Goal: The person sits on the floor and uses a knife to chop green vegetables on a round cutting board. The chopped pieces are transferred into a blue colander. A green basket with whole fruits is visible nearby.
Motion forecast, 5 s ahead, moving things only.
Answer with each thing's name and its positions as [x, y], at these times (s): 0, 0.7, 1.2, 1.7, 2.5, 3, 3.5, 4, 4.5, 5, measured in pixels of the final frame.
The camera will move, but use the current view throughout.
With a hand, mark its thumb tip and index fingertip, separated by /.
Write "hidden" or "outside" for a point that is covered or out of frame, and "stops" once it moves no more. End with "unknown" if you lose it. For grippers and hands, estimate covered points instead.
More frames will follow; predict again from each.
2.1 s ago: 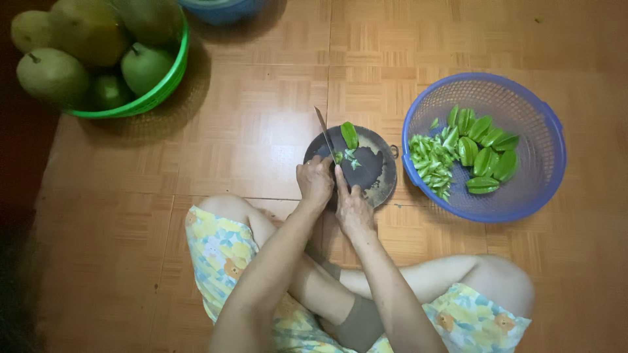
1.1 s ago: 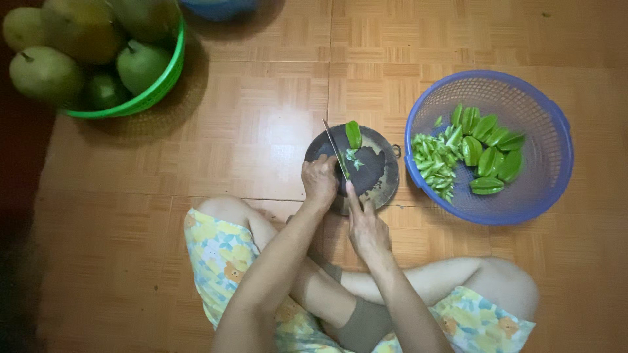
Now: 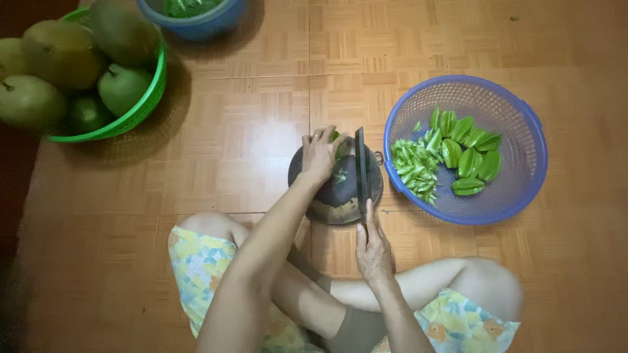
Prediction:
kitchen knife with wooden handle: [362, 178] [365, 177] [361, 178] [344, 184] [341, 184] [343, 177] [340, 178] [329, 153] [343, 184] [331, 163]
green star fruit piece: [341, 151] [339, 159] [343, 151] [320, 170] [318, 166] [329, 165] [329, 166] stops
green star fruit piece: [334, 137] [335, 147] [339, 144] [312, 161] [302, 159] stops
left hand: [334, 152]/[344, 137] [331, 151]/[339, 142] [334, 143]/[331, 139] [308, 155]/[305, 148] [318, 173]/[314, 160] [330, 171]/[332, 162] [328, 171]/[332, 164] [330, 176]/[332, 168] stops
right hand: [359, 226]/[372, 198] [358, 224]/[373, 198] [356, 225]/[369, 198] [350, 230]/[356, 202] [347, 224]/[354, 197] [349, 229]/[353, 201] [350, 234]/[352, 204] [338, 202]/[338, 174] [350, 241]/[354, 211] [340, 214]/[341, 187]

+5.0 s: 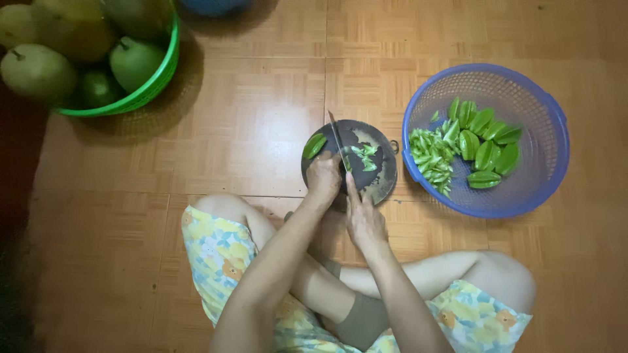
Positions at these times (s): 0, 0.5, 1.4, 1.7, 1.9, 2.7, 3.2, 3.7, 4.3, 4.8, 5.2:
kitchen knife with wooden handle: [341, 150] [360, 165] [350, 170] [346, 165] [338, 147] [346, 173] [333, 141] [356, 171] [343, 148] [348, 167] [345, 158]
right hand: [348, 202]/[350, 175] [363, 217]/[368, 187] [360, 228]/[363, 197] [355, 223]/[357, 193] [348, 202]/[350, 172] [355, 228]/[359, 198] [343, 198]/[343, 169] [361, 229]/[367, 200] [349, 203]/[353, 176] [356, 227]/[360, 196] [352, 213]/[356, 183]

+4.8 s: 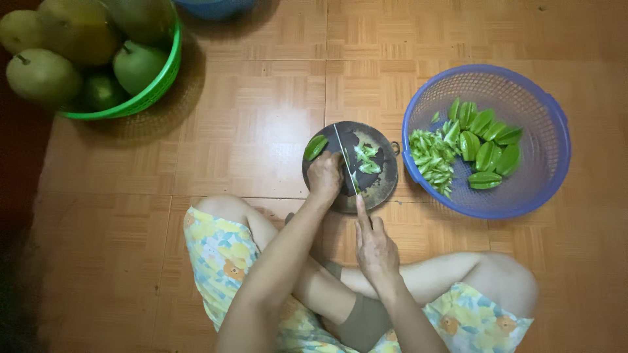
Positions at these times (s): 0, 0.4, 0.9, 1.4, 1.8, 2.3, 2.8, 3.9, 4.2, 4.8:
kitchen knife with wooden handle: [349, 169] [346, 159] [353, 162] [350, 168] [343, 139] [352, 166] [343, 145] [349, 159] [344, 140] [350, 168]
right hand: [357, 229]/[361, 198] [354, 214]/[357, 185] [358, 213]/[363, 183] [357, 225]/[361, 195] [350, 193]/[352, 166] [357, 224]/[363, 194] [347, 199]/[353, 172] [354, 212]/[359, 184] [351, 192]/[353, 165] [357, 226]/[361, 196]

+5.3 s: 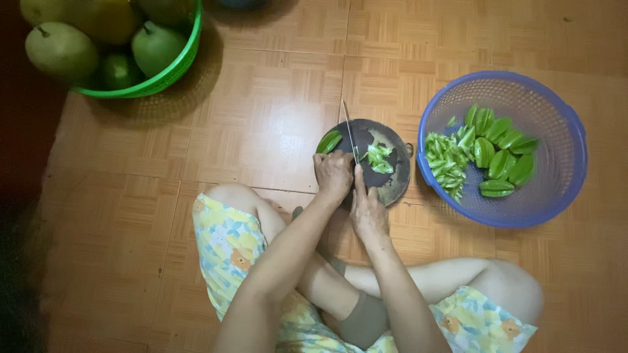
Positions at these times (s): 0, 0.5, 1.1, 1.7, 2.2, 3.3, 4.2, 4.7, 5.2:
kitchen knife with wooden handle: [352, 140] [360, 168] [351, 143] [356, 167] [352, 141] [353, 146] [353, 158] [361, 166] [361, 170]
right hand: [354, 195]/[360, 168] [363, 227]/[371, 196] [353, 197]/[360, 169] [357, 224]/[366, 194] [353, 194]/[358, 167] [353, 202]/[362, 174] [354, 204]/[361, 176] [362, 220]/[371, 191] [361, 228]/[370, 198]

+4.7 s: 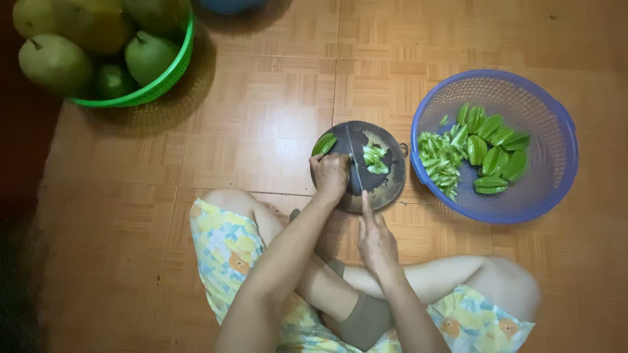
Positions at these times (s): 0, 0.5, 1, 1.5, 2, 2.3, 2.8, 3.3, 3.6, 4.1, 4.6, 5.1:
kitchen knife with wooden handle: [357, 168] [357, 172] [353, 155] [385, 165] [382, 171] [392, 197] [388, 213] [393, 179] [394, 172] [376, 178] [367, 176] [457, 176]
bunch of star fruit slices: [375, 159] [375, 159] [375, 159] [375, 159] [368, 161] [370, 156] [370, 158] [369, 159] [369, 160] [365, 159] [362, 158] [450, 153]
left hand: [343, 162]/[349, 161] [342, 164]/[349, 161] [346, 163]/[348, 161] [357, 166]/[360, 147] [373, 190]/[400, 175] [353, 176]/[382, 154] [353, 171]/[354, 141] [369, 180]/[358, 142] [364, 178]/[363, 141] [360, 179]/[360, 141] [358, 175]/[356, 141] [425, 165]/[440, 130]
right hand: [360, 221]/[367, 192] [359, 229]/[367, 198] [354, 202]/[365, 174] [388, 220]/[407, 199] [388, 225]/[413, 209] [400, 248]/[426, 227] [404, 272]/[417, 256] [388, 225]/[403, 204] [387, 213]/[400, 195] [376, 216]/[383, 197] [372, 216]/[378, 194] [442, 228]/[466, 205]

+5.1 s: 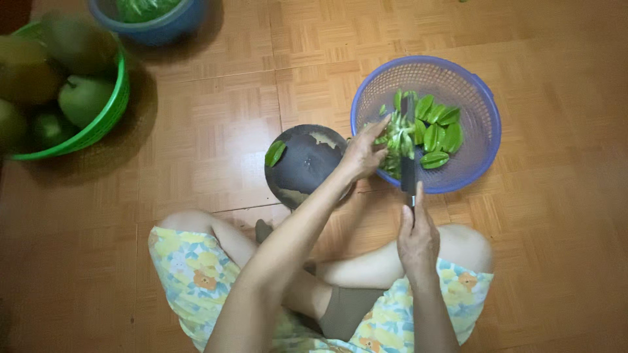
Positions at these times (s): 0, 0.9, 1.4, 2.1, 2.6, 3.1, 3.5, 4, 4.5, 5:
kitchen knife with wooden handle: [408, 157] [425, 175] [426, 173] [420, 173] [407, 168] [345, 155] [325, 164] [310, 167] [302, 139] [326, 164]
green star fruit piece: [275, 153] [275, 153] [275, 153] [275, 153] [275, 153] [287, 149] [301, 154] stops
left hand: [382, 153]/[388, 117] [378, 160]/[387, 135] [320, 268]/[299, 241] outside/[247, 340] [261, 196]/[230, 170] [291, 156]/[282, 137] [296, 157]/[296, 147] [302, 164]/[303, 156] [306, 165]/[305, 151] [301, 159]/[302, 144]
right hand: [405, 207]/[421, 181] [418, 222]/[426, 201] [412, 221]/[425, 202] [407, 223]/[420, 203] [399, 223]/[409, 200] [349, 203]/[357, 179] [335, 210]/[337, 183] [328, 216]/[324, 190] [319, 189]/[315, 164] [338, 216]/[337, 189]

